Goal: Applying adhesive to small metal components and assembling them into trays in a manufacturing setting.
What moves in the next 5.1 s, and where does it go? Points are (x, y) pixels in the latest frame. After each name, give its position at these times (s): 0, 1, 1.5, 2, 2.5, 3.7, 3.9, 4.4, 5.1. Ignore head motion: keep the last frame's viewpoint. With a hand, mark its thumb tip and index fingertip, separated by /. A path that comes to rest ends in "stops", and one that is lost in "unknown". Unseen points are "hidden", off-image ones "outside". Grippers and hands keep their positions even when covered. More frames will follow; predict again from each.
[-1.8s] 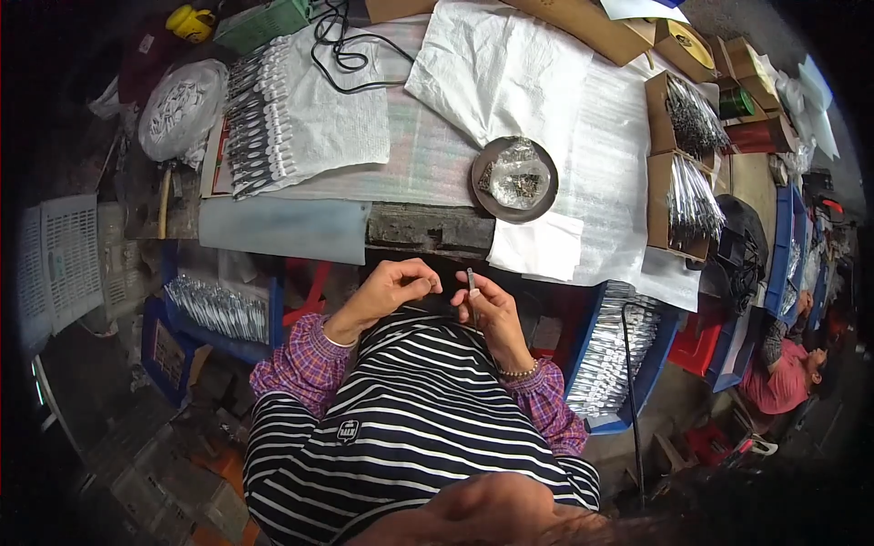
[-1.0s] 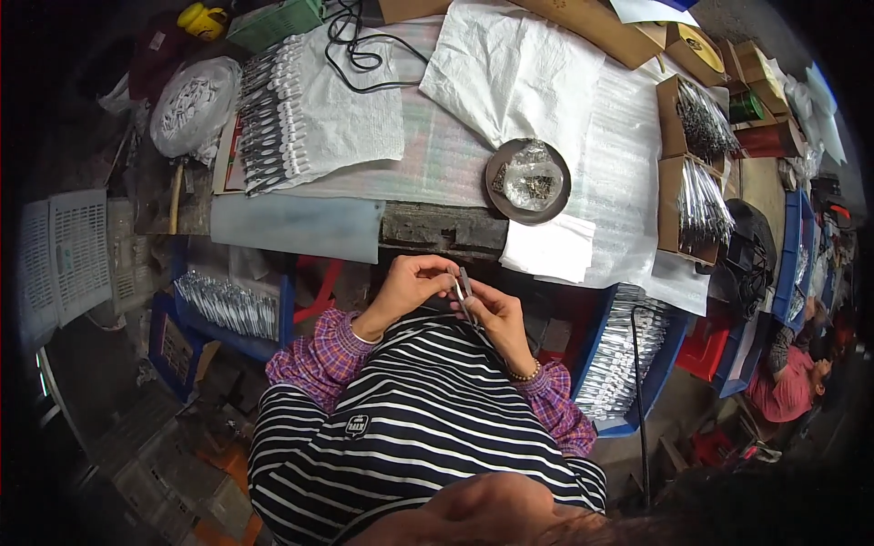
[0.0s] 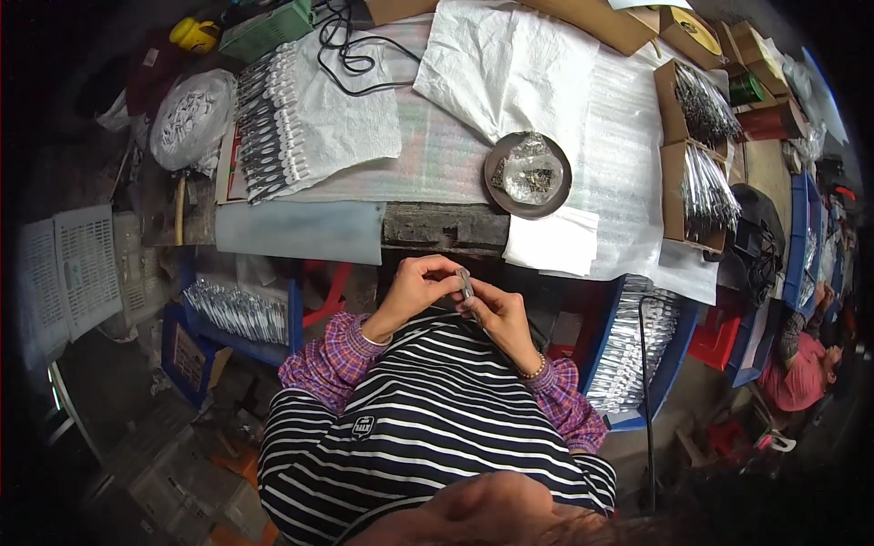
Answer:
slim metal handle piece: (466, 287) (468, 288) (466, 280) (458, 279) (453, 276) (470, 270) (473, 275) (477, 273) (470, 286)
white plastic tip: hidden hidden hidden hidden hidden (438, 237) (454, 250) (460, 256) (457, 279)
left hand: (458, 281)/(464, 274) (462, 289)/(466, 275) (369, 197)/(373, 179) (203, 150)/(201, 137) (184, 132)/(179, 119) (427, 229)/(434, 221) (445, 242)/(449, 236) (450, 243)/(450, 242) (447, 285)/(455, 271)
right hand: (469, 299)/(460, 280) (471, 303)/(467, 285) (469, 295)/(469, 277) (461, 293)/(462, 275) (458, 293)/(460, 274) (473, 290)/(476, 266) (479, 294)/(483, 271) (484, 293)/(488, 268) (478, 304)/(475, 274)

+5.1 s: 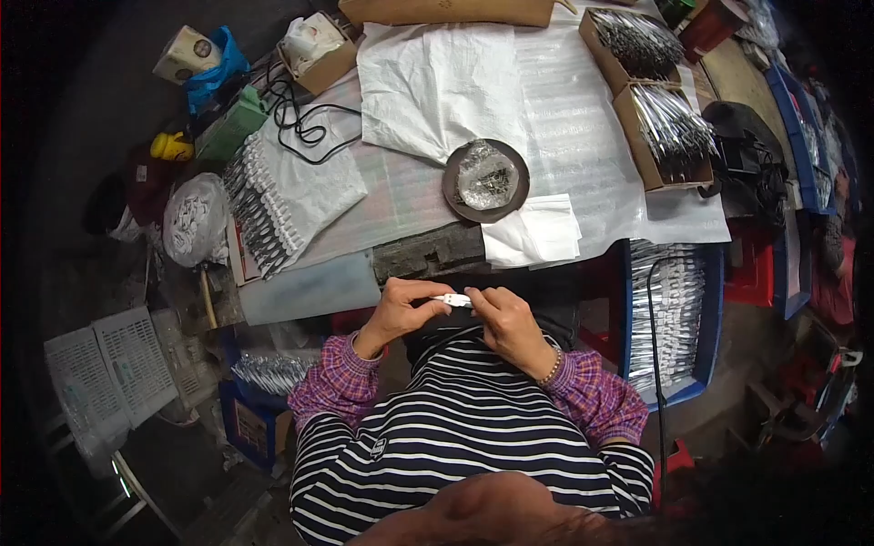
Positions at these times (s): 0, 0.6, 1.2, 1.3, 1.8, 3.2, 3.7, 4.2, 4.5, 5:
slim metal handle piece: (468, 302) (464, 297) (465, 303) (474, 303) (480, 313) (498, 294) (505, 289) (502, 292) stops
white plastic tip: (455, 299) (449, 293) (446, 294) (456, 291) (463, 305) (489, 282) (500, 279) (497, 283) stops
left hand: (447, 307)/(451, 292) (443, 302)/(446, 286) (441, 302)/(447, 283) (441, 285)/(448, 266) (482, 190)/(491, 179) (479, 200)/(482, 193) (491, 283)/(496, 274) (491, 284)/(494, 277) (487, 288)/(491, 282) (484, 289)/(487, 281)
right hand: (482, 317)/(468, 289) (481, 317)/(463, 284) (470, 316)/(464, 294) (472, 315)/(470, 299) (473, 319)/(471, 309) (499, 298)/(492, 292) (504, 294)/(496, 281) (501, 300)/(498, 281) stops

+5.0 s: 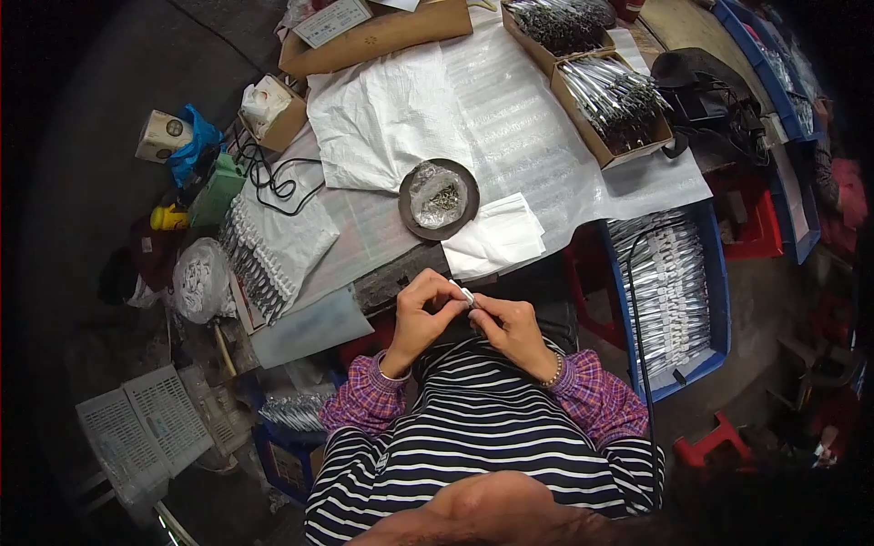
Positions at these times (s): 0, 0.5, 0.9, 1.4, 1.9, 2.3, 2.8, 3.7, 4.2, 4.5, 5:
white plastic tip: (466, 295) (461, 300) (466, 306) (465, 307) (462, 303) (467, 301) (473, 291) (473, 291) (471, 293) (475, 302) (478, 315)
left hand: (460, 302)/(460, 294) (463, 308)/(461, 291) (464, 311)/(460, 298) (463, 310)/(460, 299) (434, 220)/(436, 205) (439, 205)/(441, 199) (434, 231)/(437, 223) (464, 299)/(465, 293) (461, 292)/(463, 280) (463, 298)/(466, 290) (469, 311)/(474, 305)
right hand: (475, 314)/(468, 297) (474, 320)/(468, 304) (473, 323)/(471, 316) (472, 324)/(468, 313) (474, 318)/(467, 306) (478, 316)/(471, 304) (482, 306)/(474, 295) (481, 308)/(473, 290) (480, 309)/(470, 298) (479, 311)/(469, 301) (480, 315)/(473, 324)

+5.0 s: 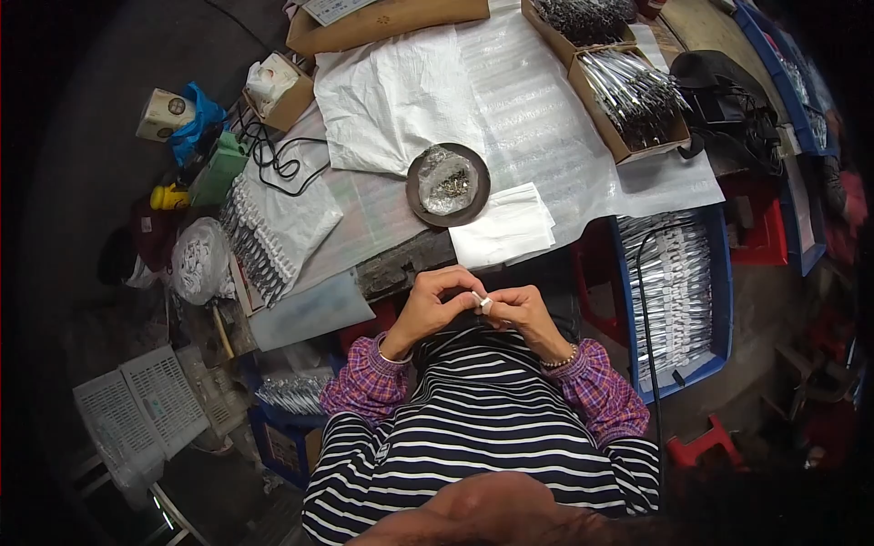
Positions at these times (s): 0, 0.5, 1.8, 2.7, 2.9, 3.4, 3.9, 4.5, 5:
left hand: (475, 299)/(480, 294) (465, 284)/(470, 279) (262, 226)/(258, 217) (313, 234)/(316, 230) (349, 265)/(351, 263) (399, 323)/(405, 318) (434, 311)/(441, 306) (477, 311)/(484, 305) (528, 306)/(534, 303)
right hand: (486, 304)/(478, 312) (483, 294)/(476, 294) (484, 301)/(478, 294) (682, 287)/(672, 280) (711, 172)/(703, 162) (648, 55)/(646, 59) (643, 58)/(651, 73) (653, 63)/(653, 71) (656, 67)/(658, 71)

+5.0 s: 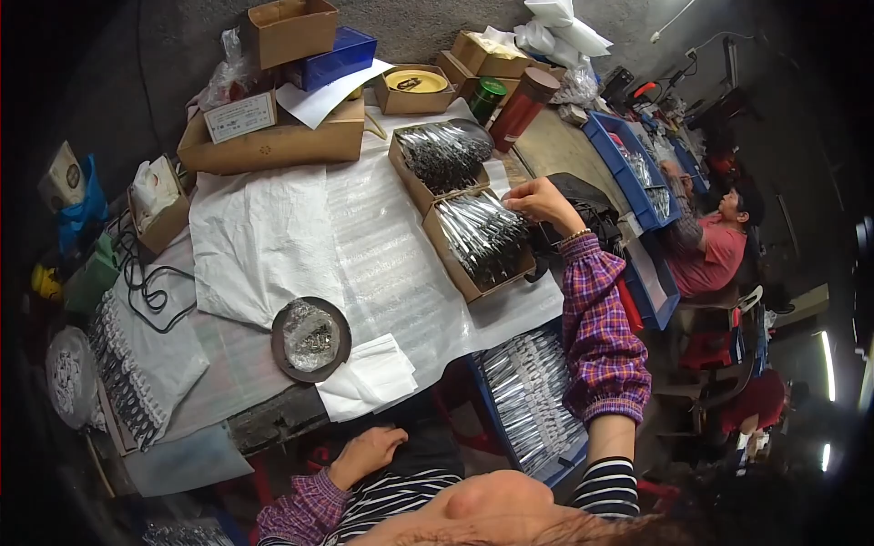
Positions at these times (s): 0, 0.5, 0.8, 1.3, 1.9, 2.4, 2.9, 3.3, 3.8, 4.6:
slim metal handle piece: hidden hidden (511, 196) (558, 221) (472, 459) (404, 461) (406, 455) (396, 455) (382, 457) (386, 458)
left hand: (400, 443)/(405, 440) (391, 448)/(397, 443) (389, 446)/(393, 442) (391, 443)/(395, 438) (396, 449)/(403, 442) (385, 444)/(393, 441) (394, 442)/(400, 440) (387, 447)/(390, 442) (372, 442)/(375, 438) (374, 440)/(374, 437)
right hand: (506, 203)/(506, 206) (513, 203)/(513, 201) (515, 197)/(515, 193) (566, 227)/(558, 217) (482, 461)/(465, 459) (403, 449)/(388, 453) (406, 445)/(394, 448) (404, 447)/(394, 444) (396, 451)/(389, 451) (397, 463)/(400, 463)

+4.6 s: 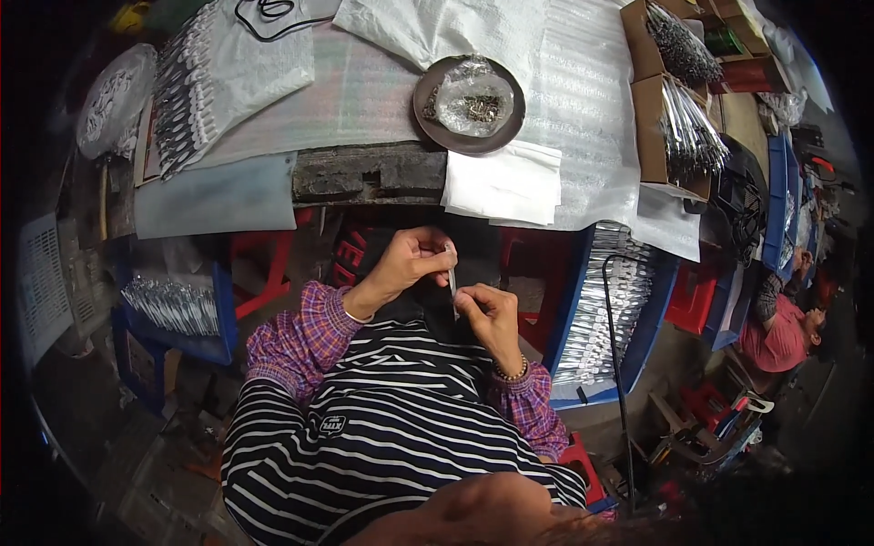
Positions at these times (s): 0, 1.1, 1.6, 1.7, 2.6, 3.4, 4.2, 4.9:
slim metal handle piece: (452, 284) (445, 294) (463, 277) (481, 277) (458, 260) (479, 280) (457, 275) (439, 270)
left hand: (453, 258)/(454, 254) (448, 267)/(448, 264) (449, 275)/(464, 242) (455, 292)/(481, 275) (456, 270)/(463, 250) (464, 288)/(473, 279) (437, 300)/(447, 287) (196, 300)/(188, 297)
right hand: (459, 295)/(460, 298) (444, 300)/(450, 307) (462, 288)/(452, 291) (479, 283)/(465, 283) (475, 281)/(473, 274) (481, 283)/(477, 287) (457, 282)/(443, 290) (444, 275)/(430, 281)

